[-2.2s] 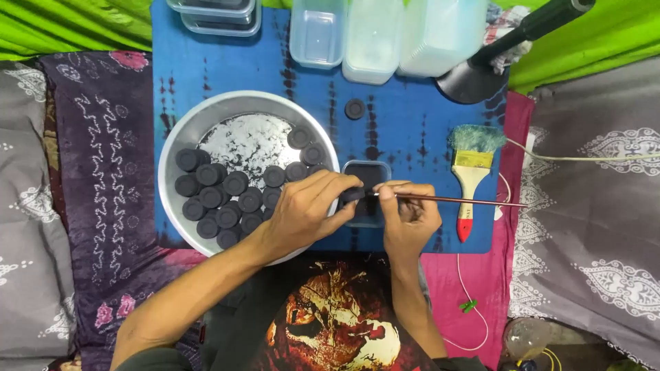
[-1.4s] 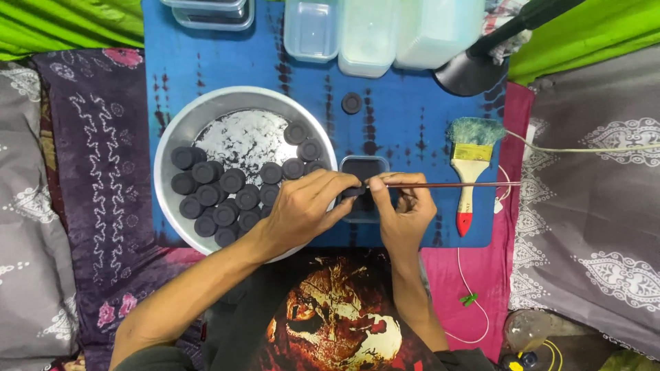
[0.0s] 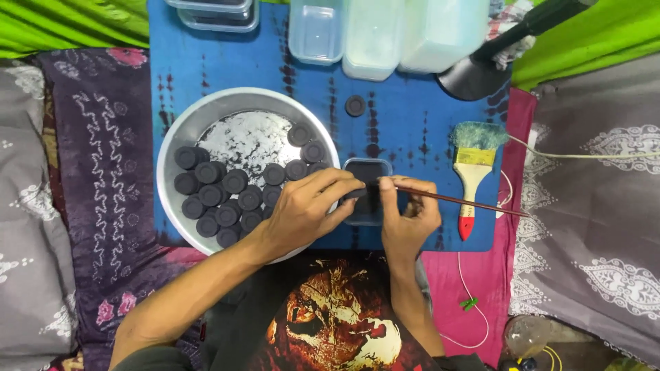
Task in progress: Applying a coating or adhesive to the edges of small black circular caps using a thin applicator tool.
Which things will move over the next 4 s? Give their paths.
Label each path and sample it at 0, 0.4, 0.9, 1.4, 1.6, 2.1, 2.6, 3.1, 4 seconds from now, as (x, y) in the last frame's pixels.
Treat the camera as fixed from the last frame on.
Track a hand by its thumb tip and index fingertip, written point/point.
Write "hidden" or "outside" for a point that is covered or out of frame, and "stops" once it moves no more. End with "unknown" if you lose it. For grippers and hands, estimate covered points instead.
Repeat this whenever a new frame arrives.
right hand: (387, 180)/(396, 190) (371, 190)/(384, 198) (382, 183)/(393, 191) (383, 179)/(393, 186) (374, 187)/(388, 194) (369, 191)/(383, 198) (378, 186)/(391, 193) stops

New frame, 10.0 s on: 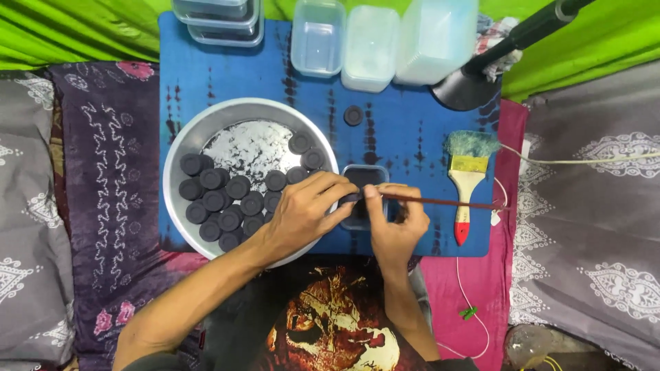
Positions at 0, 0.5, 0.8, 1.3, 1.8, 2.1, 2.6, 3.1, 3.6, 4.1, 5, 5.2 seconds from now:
thin dark red applicator brush: (437, 202) (440, 205) (441, 203) (442, 201) (442, 202) (439, 190) (436, 201) (431, 198) (439, 187) (441, 198) (438, 208) (438, 209)
right hand: (369, 186)/(380, 193) (371, 187)/(382, 196) (378, 186)/(388, 195) (377, 186)/(387, 195) (377, 189)/(386, 196) (367, 183)/(381, 189) (364, 202)/(379, 203) (361, 202)/(377, 203) (370, 187)/(387, 191) stops

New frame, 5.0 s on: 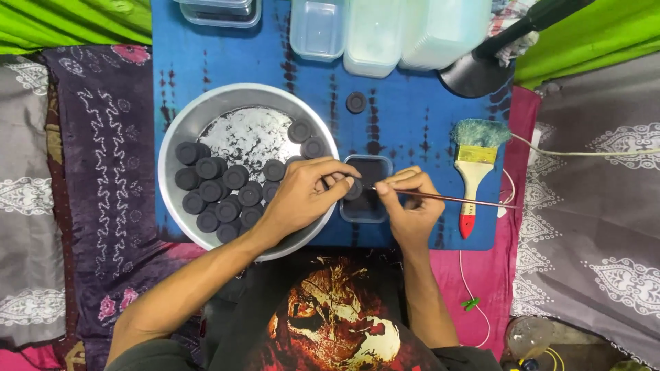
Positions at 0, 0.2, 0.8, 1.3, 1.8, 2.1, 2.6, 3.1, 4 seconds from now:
thin dark red applicator brush: (443, 198) (444, 199) (439, 211) (443, 196) (445, 196) (444, 193) (446, 202) (445, 193) (448, 200)
left hand: (349, 181)/(359, 175) (350, 180)/(360, 175) (348, 180)/(359, 174) (353, 182)/(362, 172) (355, 184)/(362, 171) (358, 188)/(363, 171) stops
right hand: (376, 180)/(389, 190) (373, 180)/(387, 190) (362, 189)/(378, 202) (370, 177)/(385, 189) (378, 171)/(390, 184) (371, 175)/(386, 186) (376, 182)/(392, 194) (377, 175)/(390, 187) (384, 174)/(396, 188)

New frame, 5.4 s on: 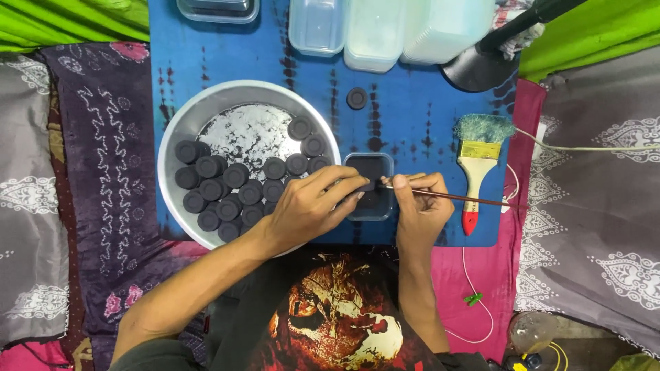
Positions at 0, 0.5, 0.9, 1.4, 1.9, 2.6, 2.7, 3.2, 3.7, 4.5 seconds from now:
thin dark red applicator brush: (452, 197) (451, 204) (454, 209) (452, 211) (450, 203) (453, 208) (452, 204) (449, 198) (450, 212) (448, 207)
right hand: (395, 174)/(404, 188) (391, 177)/(400, 194) (390, 176)/(401, 192) (379, 178)/(391, 193) (384, 175)/(396, 189) (387, 178)/(397, 192) (389, 175)/(399, 188) (389, 177)/(399, 191) (378, 183)/(392, 196) (379, 184)/(392, 196)

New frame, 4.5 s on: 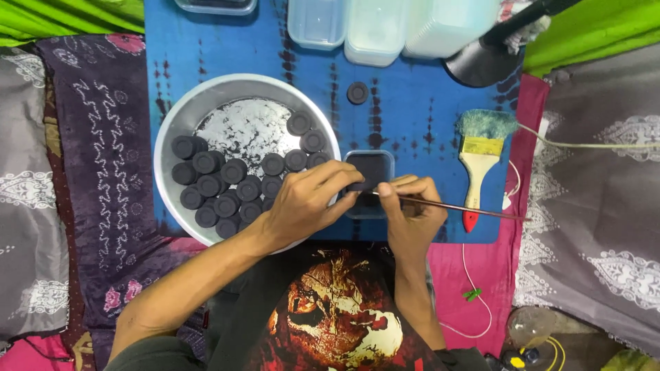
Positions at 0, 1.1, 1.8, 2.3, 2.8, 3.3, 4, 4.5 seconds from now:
thin dark red applicator brush: (450, 206) (449, 197) (448, 202) (454, 211) (453, 208) (449, 196) (445, 135) (436, 132)
left hand: (361, 185)/(364, 178) (361, 186)/(365, 180) (361, 185)/(367, 179) (361, 187)/(366, 180) (360, 183)/(366, 177) (358, 187)/(366, 179) (358, 180)/(363, 160) (353, 181)/(357, 167)
right hand: (380, 182)/(393, 195) (381, 174)/(395, 189) (374, 180)/(388, 193) (376, 181)/(393, 195) (379, 180)/(392, 195) (379, 182)/(392, 193) (383, 166)/(392, 155) (374, 169)/(385, 161)

